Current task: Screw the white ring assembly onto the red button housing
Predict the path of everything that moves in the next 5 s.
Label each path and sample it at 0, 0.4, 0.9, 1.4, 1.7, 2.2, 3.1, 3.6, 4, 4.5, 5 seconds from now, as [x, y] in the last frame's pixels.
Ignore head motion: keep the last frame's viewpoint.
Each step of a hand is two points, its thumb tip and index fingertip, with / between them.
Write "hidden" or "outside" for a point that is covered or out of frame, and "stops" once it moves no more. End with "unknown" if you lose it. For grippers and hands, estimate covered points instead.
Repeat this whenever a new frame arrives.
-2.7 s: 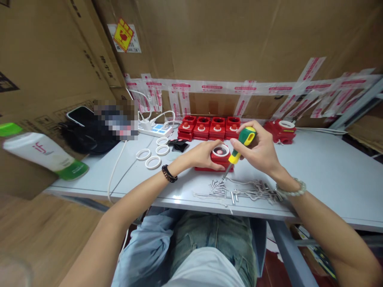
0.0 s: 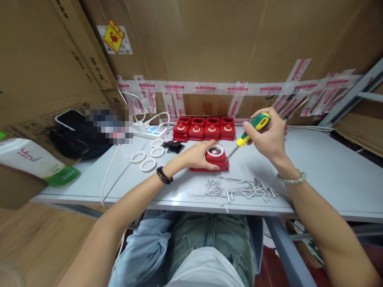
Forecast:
green and yellow screwdriver: [248, 134] [241, 137] [237, 134] [237, 134] [235, 132] [236, 131] [237, 134] stops
right hand: [241, 124]/[253, 120] [233, 131]/[240, 116] [232, 128]/[234, 111] [227, 131]/[233, 112] [228, 135]/[228, 112] [229, 136]/[230, 113] [230, 139]/[230, 116] [227, 139]/[232, 118] [229, 140]/[231, 111] [235, 141]/[234, 117] [230, 142]/[230, 114]

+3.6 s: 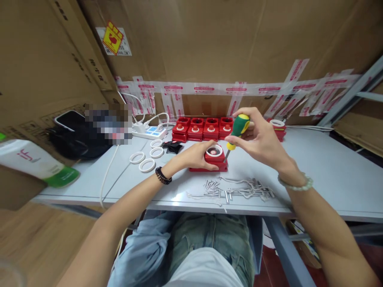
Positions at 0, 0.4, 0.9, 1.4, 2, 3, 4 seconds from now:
green and yellow screwdriver: [236, 134] [235, 134] [237, 133] [237, 135] [237, 133] [246, 131] [225, 149]
red button housing with white ring: [209, 160] [210, 160] [209, 160] [210, 160] [210, 161] [214, 159] [220, 159]
left hand: [218, 169]/[221, 146] [219, 170]/[220, 147] [219, 170]/[220, 146] [219, 170]/[221, 146] [219, 170]/[220, 146] [206, 170]/[203, 152] [215, 167]/[214, 150]
right hand: [226, 139]/[231, 118] [227, 140]/[229, 111] [233, 141]/[232, 117] [228, 142]/[228, 115] [229, 142]/[232, 118] [236, 135]/[241, 118] [219, 150]/[221, 136]

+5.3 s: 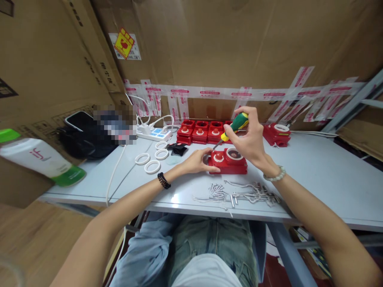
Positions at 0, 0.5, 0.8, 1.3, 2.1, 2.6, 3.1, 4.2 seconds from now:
green and yellow screwdriver: [231, 130] [229, 129] [223, 126] [215, 126] [218, 127] stops
right hand: [227, 126]/[233, 113] [224, 128]/[229, 115] [216, 124]/[220, 111] [212, 124]/[208, 111] [215, 124]/[211, 112] [212, 120]/[214, 112] [217, 120]/[214, 108] [217, 122]/[215, 111]

